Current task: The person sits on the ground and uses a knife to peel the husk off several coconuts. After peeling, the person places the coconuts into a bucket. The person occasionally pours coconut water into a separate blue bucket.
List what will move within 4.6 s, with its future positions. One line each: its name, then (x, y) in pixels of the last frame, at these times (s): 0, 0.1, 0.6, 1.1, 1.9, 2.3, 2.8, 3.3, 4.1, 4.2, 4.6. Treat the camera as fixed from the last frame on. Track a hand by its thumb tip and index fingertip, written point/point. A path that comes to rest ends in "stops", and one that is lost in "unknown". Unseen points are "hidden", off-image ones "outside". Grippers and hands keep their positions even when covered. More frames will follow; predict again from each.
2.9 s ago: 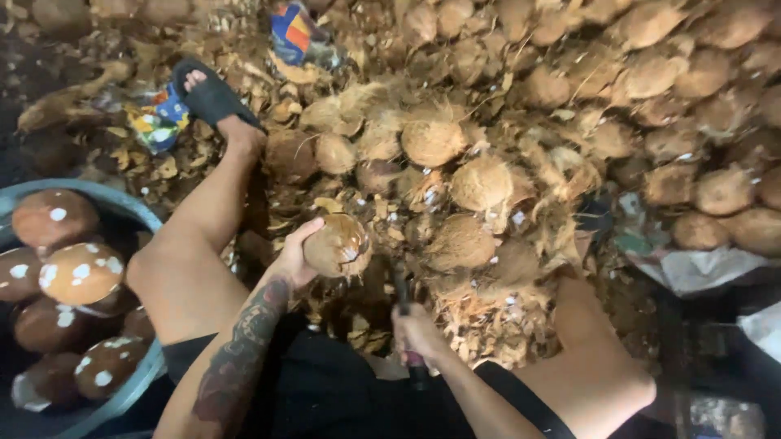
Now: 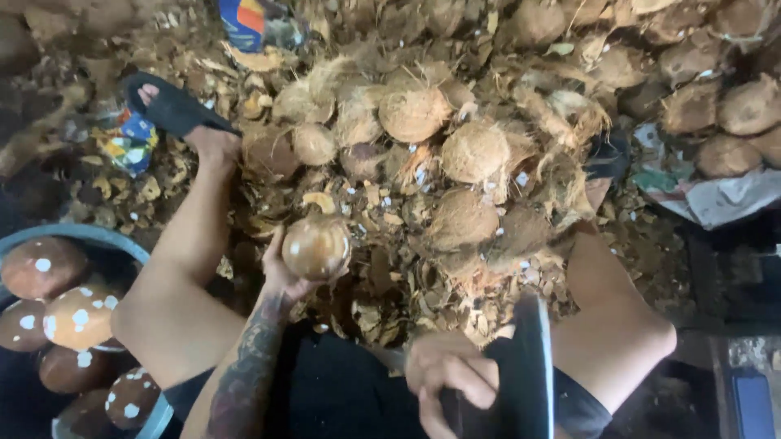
curved machete knife: (527, 372) (450, 402) (411, 305) (528, 379) (433, 268) (523, 405) (415, 287) (359, 284) (365, 281) (372, 276) (382, 281)
smooth brown coconut with white spots: (316, 248) (320, 248) (329, 251) (328, 248) (323, 244) (320, 243) (304, 232) (316, 244) (306, 239) (301, 238) (300, 246)
left hand: (281, 220)/(314, 220) (298, 221)/(323, 226) (308, 225)/(332, 230) (320, 236)/(312, 217) (280, 225)/(331, 223) (291, 222)/(319, 219) (262, 228)/(321, 209) (296, 227)/(315, 219) (265, 234)/(304, 214) (260, 235)/(298, 216) (261, 229)/(318, 215)
right hand: (440, 433)/(424, 361) (418, 398)/(412, 347) (396, 345)/(406, 346) (412, 380)/(425, 383) (411, 327)/(413, 335) (421, 347)/(384, 370) (383, 363)/(393, 367) (375, 309)/(376, 315) (347, 329)/(355, 333) (356, 333)/(360, 346) (393, 325)/(393, 326)

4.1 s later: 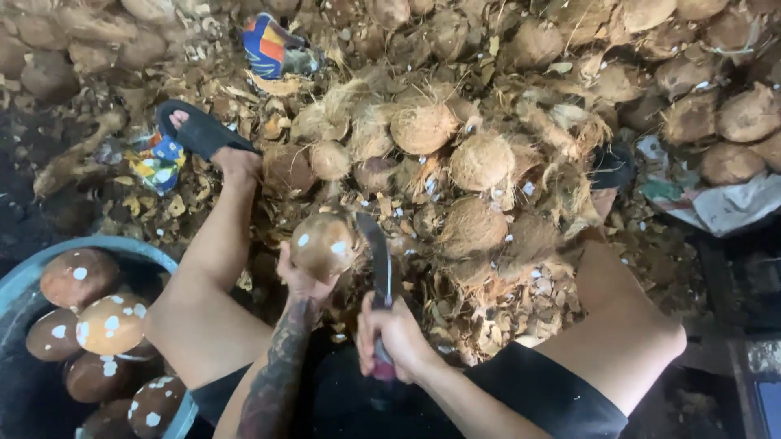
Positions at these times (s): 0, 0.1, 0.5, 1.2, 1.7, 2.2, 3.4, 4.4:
curved machete knife: (381, 278) (388, 274) (396, 285) (400, 255) (380, 321) (380, 321) (404, 262) (624, 235)
smooth brown coconut with white spots: (323, 245) (318, 245) (319, 250) (348, 258) (190, 247) (136, 384) (152, 378) (152, 378)
left hand: (285, 240)/(321, 224) (280, 242)/(315, 226) (283, 235)/(335, 223) (323, 233)/(348, 236) (191, 242)/(165, 216) (103, 374)/(116, 369) (336, 265)/(337, 260) (490, 229)/(457, 188)
right hand: (363, 327)/(371, 330) (372, 331)/(376, 343) (407, 330)/(407, 330) (408, 304)/(417, 294) (243, 247)/(242, 209) (187, 347)/(157, 332) (434, 319)/(429, 282) (587, 274)/(580, 263)

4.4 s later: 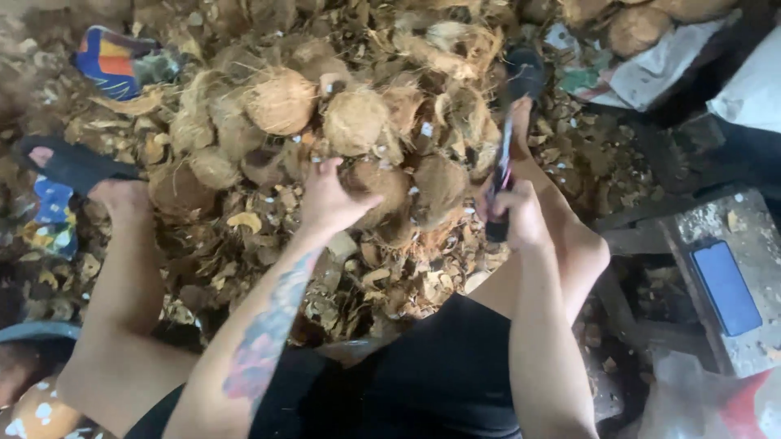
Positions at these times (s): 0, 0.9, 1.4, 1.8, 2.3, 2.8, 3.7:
curved machete knife: (503, 165) (395, 203) (299, 295) (299, 249) (261, 252) stops
fibrous tan coconut: (376, 191) (251, 262) (237, 268) (231, 269) (304, 289) (314, 306) (238, 282)
left hand: (384, 197)/(343, 163) (191, 253)/(235, 234) (179, 270)/(209, 250) (175, 279)/(205, 250) (265, 273)/(289, 242) (284, 284)/(319, 235) (193, 285)/(238, 255)
right hand: (489, 212)/(481, 203) (376, 269)/(382, 273) (321, 325)/(321, 323) (322, 297)/(330, 269) (327, 225)/(323, 267) (328, 186)/(316, 247) (536, 51)/(560, 55)

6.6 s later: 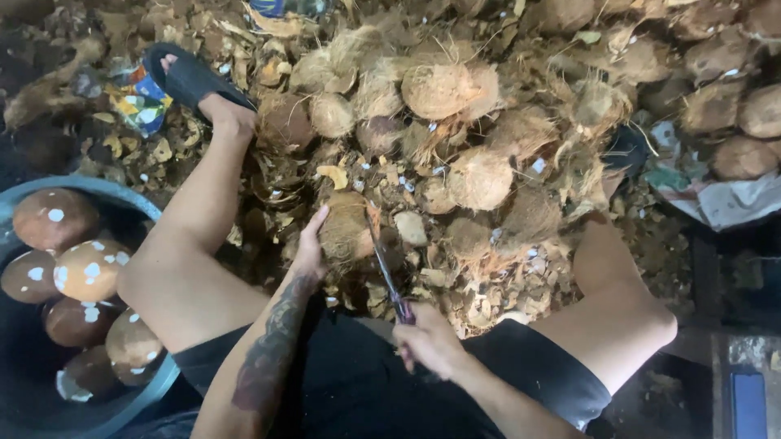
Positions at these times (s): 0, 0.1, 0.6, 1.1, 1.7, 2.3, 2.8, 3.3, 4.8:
curved machete knife: (387, 271) (393, 282) (403, 272) (406, 297) (421, 304) (423, 302) (402, 287) (505, 386) (460, 281)
fibrous tan coconut: (348, 229) (347, 233) (338, 234) (330, 233) (324, 231) (330, 231) stops
left hand: (326, 209)/(350, 208) (327, 208)/(348, 205) (304, 203)/(342, 208) (295, 203)/(332, 198) (282, 210)/(325, 200) (290, 213)/(325, 206) (314, 216)/(331, 205) (317, 215)/(335, 213) (301, 210)/(343, 210)
right hand: (392, 337)/(394, 339) (388, 350)/(392, 349) (409, 323)/(412, 333) (399, 326)/(402, 325) (405, 336)/(408, 340) (406, 333)/(411, 335) (401, 322)/(404, 334) (421, 337)/(415, 331) (430, 313)/(430, 315)

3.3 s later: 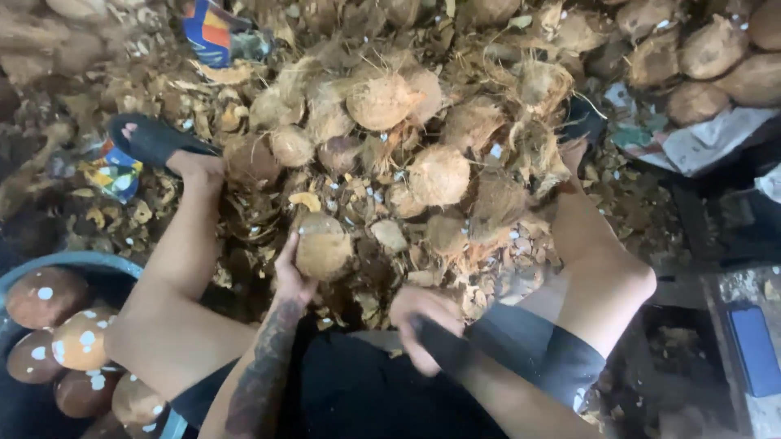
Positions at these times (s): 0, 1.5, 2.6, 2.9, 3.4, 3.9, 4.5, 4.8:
curved machete knife: (458, 348) (413, 259) (362, 283) (407, 307) (405, 256) (393, 275) (417, 333) (386, 250)
fibrous tan coconut: (321, 246) (314, 246) (315, 251) (310, 240) (296, 243) (300, 243) (321, 245) (315, 241)
left hand: (294, 233)/(313, 227) (277, 230)/(318, 223) (289, 235)/(316, 231) (274, 230)/(303, 223) (257, 231)/(292, 221) (260, 231)/(296, 223) (298, 235)/(313, 226) (286, 237)/(310, 224)
right hand: (404, 326)/(397, 322) (411, 303)/(412, 305) (386, 330)/(384, 329) (384, 355)/(403, 357) (406, 309)/(409, 318) (397, 315)/(399, 321) (354, 292)/(356, 294) (390, 305)/(388, 310)

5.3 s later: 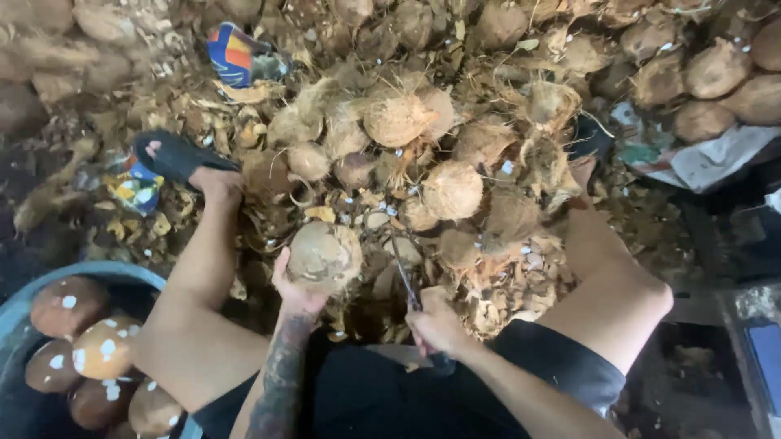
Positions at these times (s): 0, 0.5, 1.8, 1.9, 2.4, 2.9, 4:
curved machete knife: (405, 278) (382, 285) (487, 273) (508, 368) (365, 284) (405, 233) (401, 303)
fibrous tan coconut: (323, 257) (342, 265) (331, 267) (334, 263) (327, 253) (327, 257) (337, 276)
left hand: (289, 239)/(312, 232) (316, 244)/(334, 240) (309, 245)/(327, 251) (309, 243)/(328, 243) (300, 239)/(328, 234) (290, 238)/(325, 233) (320, 250)/(337, 248)
right hand: (408, 319)/(410, 327) (396, 327)/(402, 340) (414, 319)/(422, 321) (408, 323)/(409, 325) (390, 338)/(390, 336) (371, 304)/(383, 298) (409, 329)/(409, 332)

